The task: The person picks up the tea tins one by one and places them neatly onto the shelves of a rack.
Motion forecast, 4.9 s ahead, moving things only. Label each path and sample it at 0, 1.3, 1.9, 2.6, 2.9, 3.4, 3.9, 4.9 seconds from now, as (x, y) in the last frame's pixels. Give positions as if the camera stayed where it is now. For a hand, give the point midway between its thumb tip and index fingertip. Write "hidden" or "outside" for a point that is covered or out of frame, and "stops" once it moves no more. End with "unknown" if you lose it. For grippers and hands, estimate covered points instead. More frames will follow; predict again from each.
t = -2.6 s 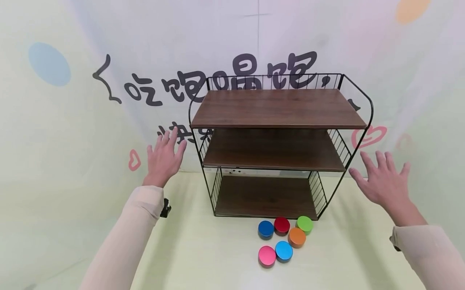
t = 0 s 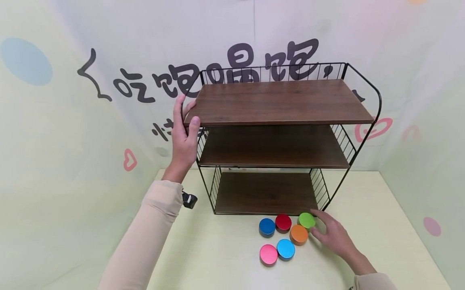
green round tea tin: (307, 221) (306, 220) (307, 220) (311, 217) (311, 213) (311, 206) (309, 199) (321, 161)
right hand: (304, 219) (300, 221) (301, 220) (305, 218) (305, 215) (304, 207) (302, 200) (317, 164)

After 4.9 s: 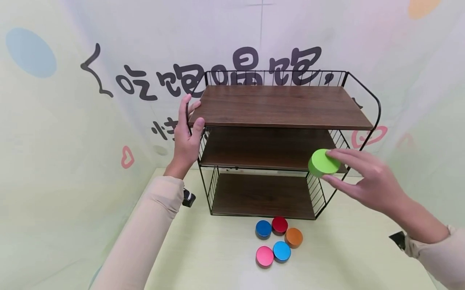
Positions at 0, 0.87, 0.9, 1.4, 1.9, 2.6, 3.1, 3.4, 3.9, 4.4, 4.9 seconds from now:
green round tea tin: (324, 164) (350, 121) (351, 119) (360, 109) stops
right hand: (320, 167) (348, 124) (349, 122) (355, 109) (356, 109) (362, 108) (371, 123) (372, 135) (351, 162) (332, 183) (308, 205)

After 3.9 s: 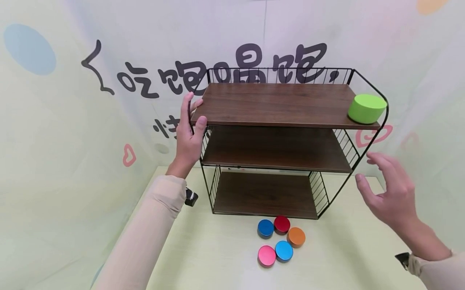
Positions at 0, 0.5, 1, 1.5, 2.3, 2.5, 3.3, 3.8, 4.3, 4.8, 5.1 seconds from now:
orange round tea tin: (296, 237) (296, 237) (296, 237) (296, 237) (296, 234) (296, 234) (298, 234) (304, 229) (301, 227) (300, 222) (300, 215)
right hand: (358, 163) (336, 184) (311, 205) (302, 219) (289, 235) (289, 236) (290, 236) (295, 230) (290, 228) (290, 224) (291, 218)

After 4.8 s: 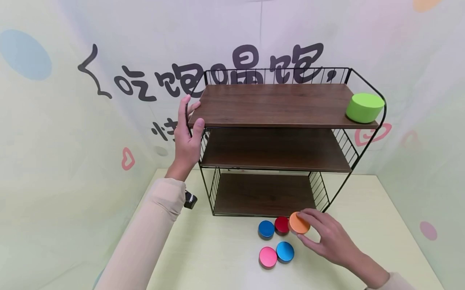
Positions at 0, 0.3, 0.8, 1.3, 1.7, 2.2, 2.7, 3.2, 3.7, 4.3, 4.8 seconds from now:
orange round tea tin: (299, 224) (299, 216) (299, 202) (298, 190) (302, 179) (312, 165) (318, 149) (326, 131) (330, 118) (333, 109) (336, 107)
right hand: (291, 225) (291, 219) (290, 205) (290, 194) (294, 183) (304, 169) (311, 154) (319, 134) (323, 122) (326, 112) (328, 108)

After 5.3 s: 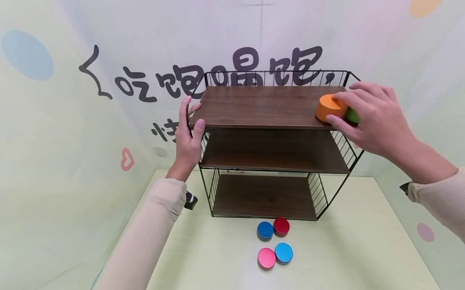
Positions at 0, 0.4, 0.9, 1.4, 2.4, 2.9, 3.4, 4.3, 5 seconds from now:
right hand: (325, 110) (329, 106) (353, 110) (358, 127) (319, 175) (308, 189) (296, 203) (283, 231) (278, 246)

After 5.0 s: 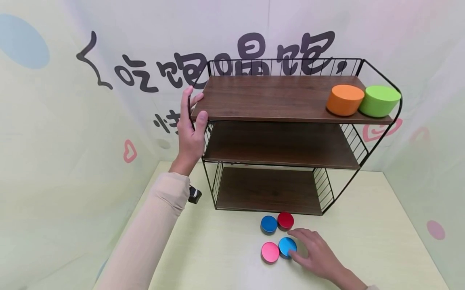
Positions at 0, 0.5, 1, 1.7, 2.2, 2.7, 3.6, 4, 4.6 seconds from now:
light blue round tea tin: (288, 247) (287, 247) (288, 247) (288, 244) (290, 237) (290, 227) (292, 208) (295, 200) (299, 181)
right hand: (281, 242) (280, 248) (279, 248) (280, 245) (283, 237) (281, 228) (284, 210) (288, 203) (291, 184)

